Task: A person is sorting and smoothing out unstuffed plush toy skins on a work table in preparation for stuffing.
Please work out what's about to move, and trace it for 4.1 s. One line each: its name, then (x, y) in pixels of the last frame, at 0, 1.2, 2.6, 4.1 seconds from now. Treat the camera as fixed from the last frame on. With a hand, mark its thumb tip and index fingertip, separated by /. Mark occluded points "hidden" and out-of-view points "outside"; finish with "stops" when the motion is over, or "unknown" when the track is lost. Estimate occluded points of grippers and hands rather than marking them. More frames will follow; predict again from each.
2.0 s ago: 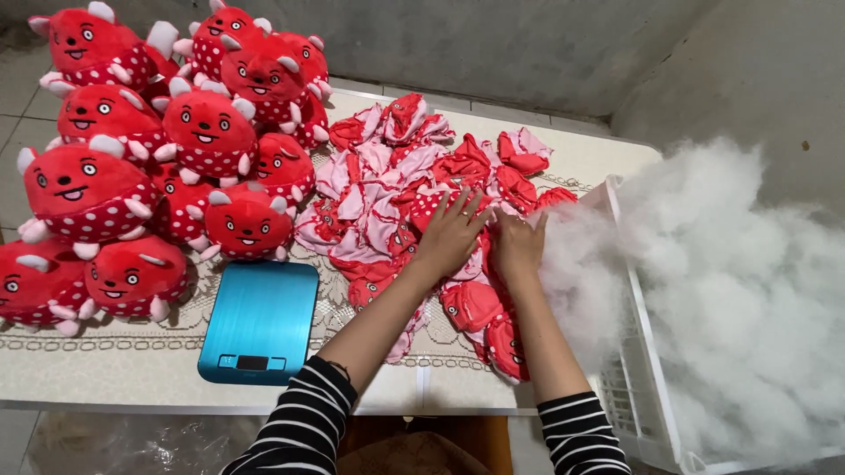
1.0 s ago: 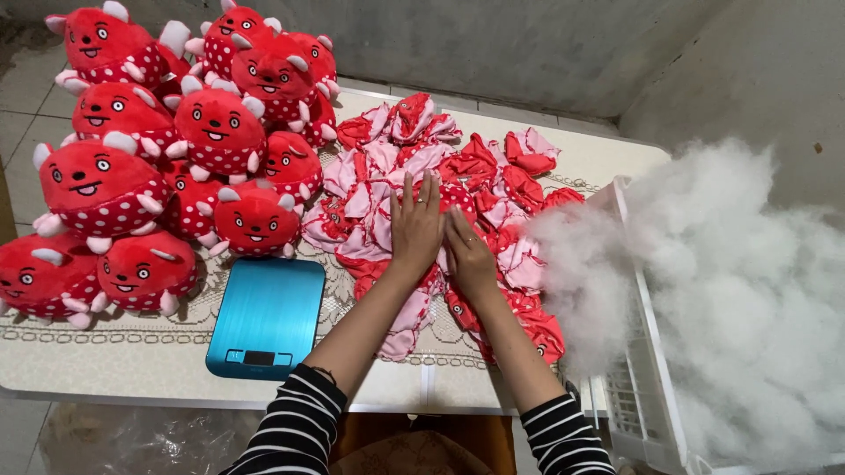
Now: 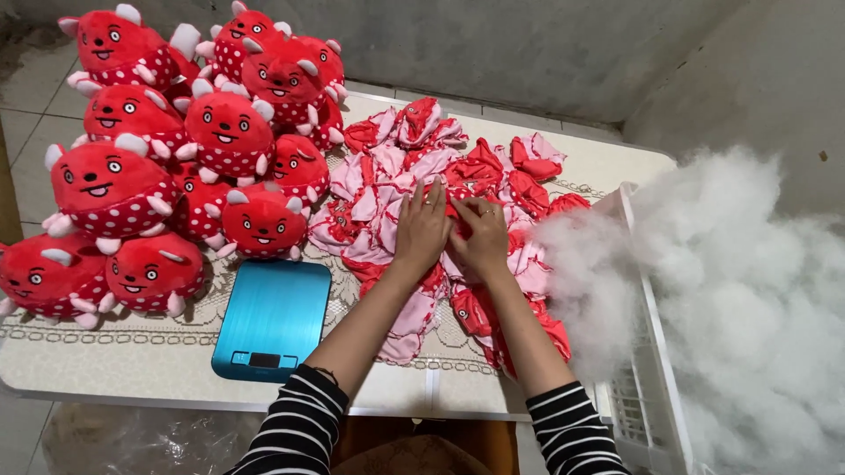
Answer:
left hand: (445, 219)/(445, 189) (424, 226)/(441, 197) (439, 238)/(450, 216) (452, 230)/(449, 220)
right hand: (454, 227)/(453, 201) (463, 225)/(444, 209) (464, 231)/(454, 200) (457, 233)/(454, 220)

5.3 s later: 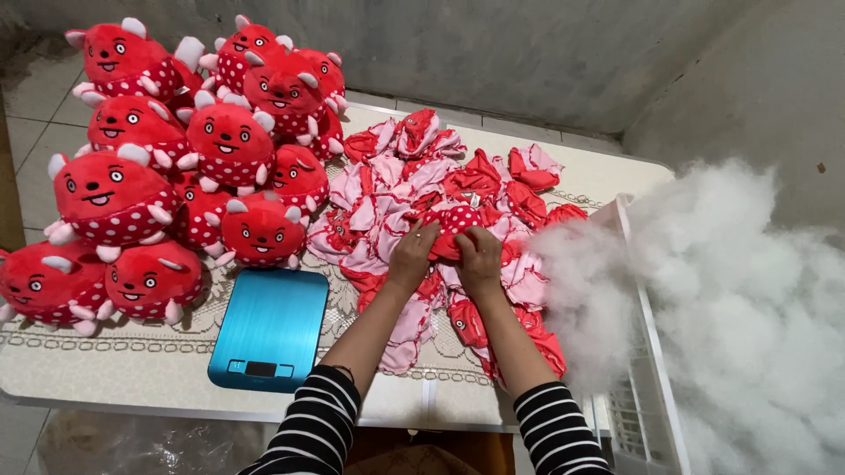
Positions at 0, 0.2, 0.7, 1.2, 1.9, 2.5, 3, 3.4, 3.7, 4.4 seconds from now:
left hand: (437, 235)/(437, 234) (444, 241)/(443, 239) (442, 237)/(445, 227) (452, 246)/(449, 237) (447, 242)/(450, 232) (442, 242)/(448, 234) (443, 238)/(447, 229) (449, 249)/(454, 239) (443, 242)/(452, 234) (436, 241)/(447, 236)
right hand: (443, 248)/(458, 234) (459, 239)/(453, 235) (455, 245)/(458, 238) (461, 242)/(453, 226) (458, 243)/(460, 236) (451, 247)/(458, 236) (455, 249)/(457, 242) (464, 241)/(464, 231) stops

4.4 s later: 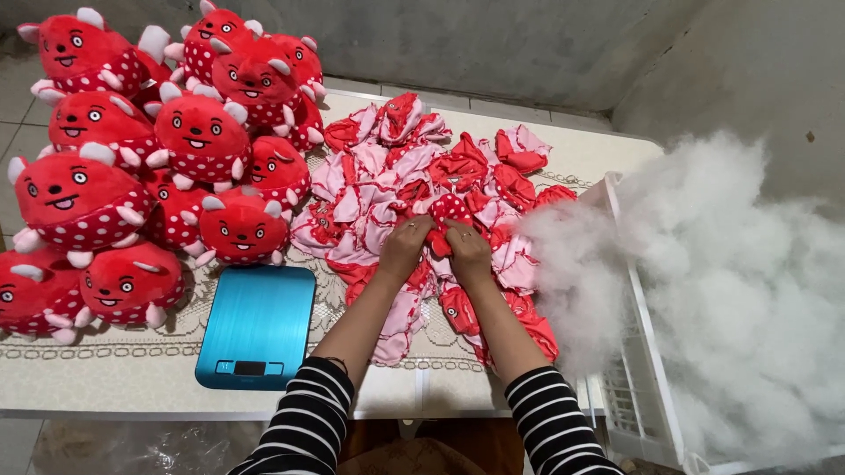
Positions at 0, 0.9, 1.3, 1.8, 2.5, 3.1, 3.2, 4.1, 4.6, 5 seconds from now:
red polka-dot plush toy skin: (445, 219) (442, 218) (435, 219) (453, 216) (453, 216) (453, 216) (453, 216) (445, 215) (439, 212) (426, 213)
small tuft of white stuffing: hidden hidden hidden hidden (550, 238) (538, 239) (538, 240) (527, 238) (502, 225) (481, 218)
left hand: (423, 229)/(434, 224) (431, 229)/(435, 224) (408, 234)/(435, 221) (510, 233)/(523, 214) (537, 249)/(540, 240) (524, 242)/(539, 230) (531, 235)/(541, 226) (509, 225)/(507, 223) (489, 215)/(496, 199) (467, 225)/(467, 197)
right hand: (447, 229)/(449, 238) (452, 229)/(440, 213) (451, 239)/(441, 216) (516, 235)/(519, 216) (538, 264)/(557, 227) (533, 261)/(554, 212) (539, 258)/(544, 235) (556, 247)/(554, 244) (504, 240)/(509, 190) (485, 224)/(495, 214)

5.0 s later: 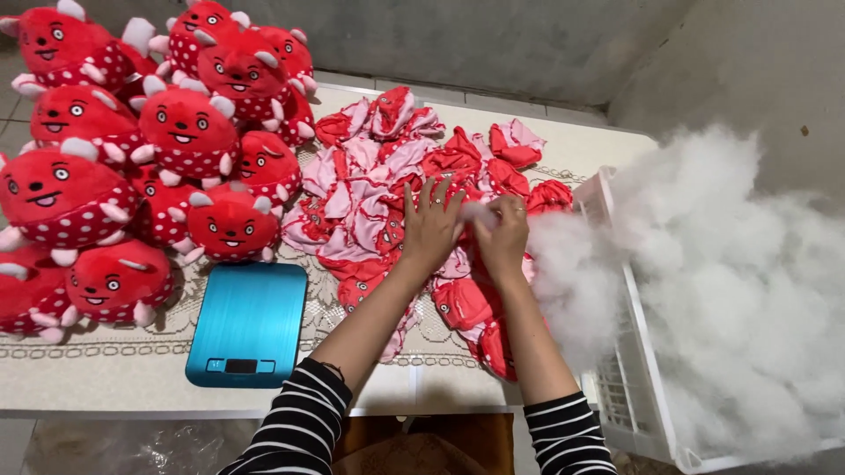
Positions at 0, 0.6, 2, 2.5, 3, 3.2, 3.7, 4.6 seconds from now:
red polka-dot plush toy skin: (420, 208) (423, 213) (435, 211) (437, 204) (437, 205) stops
small tuft of white stuffing: (475, 214) (446, 207) hidden hidden hidden hidden hidden hidden
left hand: (461, 221)/(460, 193) (432, 202)/(441, 186) (431, 206)/(427, 169) (433, 208)/(426, 174) (432, 221)/(429, 181) (441, 221)/(439, 176) (434, 209)/(425, 174) (430, 237)/(449, 191)
right hand: (479, 219)/(489, 210) (446, 231)/(438, 205) (440, 211)/(446, 198) (443, 199)/(442, 188) (440, 216)/(438, 193) (448, 214)/(442, 197) (445, 211)/(439, 192) (436, 200)/(438, 173)

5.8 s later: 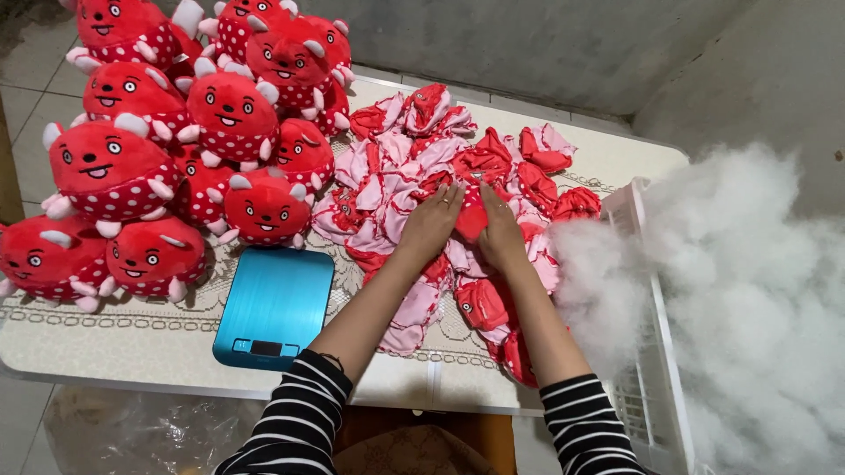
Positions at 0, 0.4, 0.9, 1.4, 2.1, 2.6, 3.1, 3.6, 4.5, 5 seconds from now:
red polka-dot plush toy skin: (470, 215) (471, 214) (461, 213) (458, 221) (456, 221) (457, 222) (454, 224) (457, 227) (461, 226) (466, 217)
left hand: (448, 212)/(463, 190) (455, 228)/(475, 197) (436, 225)/(456, 183) (449, 232)/(460, 207) (445, 227)/(455, 205) (452, 224)/(454, 200) (454, 231)/(460, 210) (446, 224)/(455, 202) (450, 226)/(462, 205) (451, 233)/(462, 216)
right hand: (480, 220)/(479, 186) (479, 213)/(476, 201) (473, 225)/(461, 201) (462, 206)/(469, 208) (469, 222)/(464, 199) (471, 230)/(461, 191) (465, 203)/(464, 203) (474, 255)/(469, 197) (481, 242)/(471, 201) (471, 219)/(480, 187)

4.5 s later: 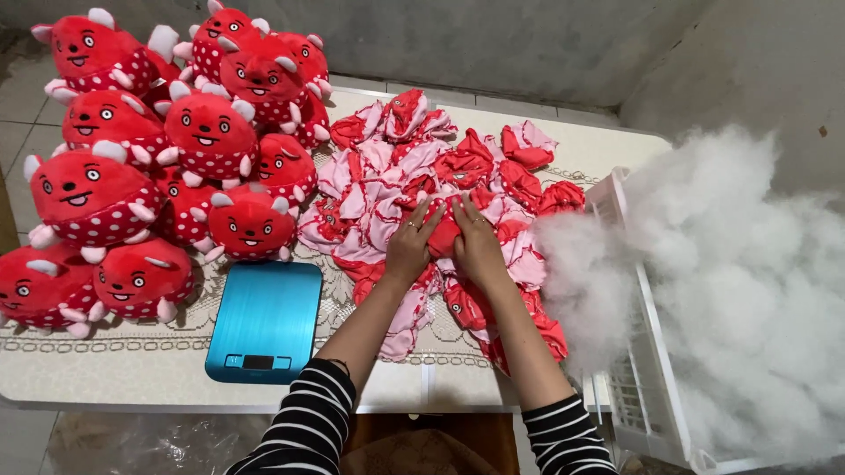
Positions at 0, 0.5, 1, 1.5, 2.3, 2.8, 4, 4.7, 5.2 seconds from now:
red polka-dot plush toy skin: (444, 227) (449, 218) (446, 212) (448, 215) (446, 215) (447, 214) (455, 210) (453, 211) (448, 214)
left hand: (434, 228)/(444, 206) (436, 235)/(445, 216) (436, 222)/(429, 218) (442, 230)/(441, 218) (443, 222)/(446, 213) (439, 222)/(443, 212) (443, 226)/(454, 205) (446, 226)/(452, 204) (446, 224)/(444, 198)
right hand: (465, 241)/(451, 201) (454, 219)/(460, 187) (441, 229)/(438, 220) (457, 228)/(450, 215) (458, 226)/(455, 219) (448, 232)/(451, 215) (457, 228)/(463, 223) (462, 215)/(455, 189) (459, 220)/(451, 192)

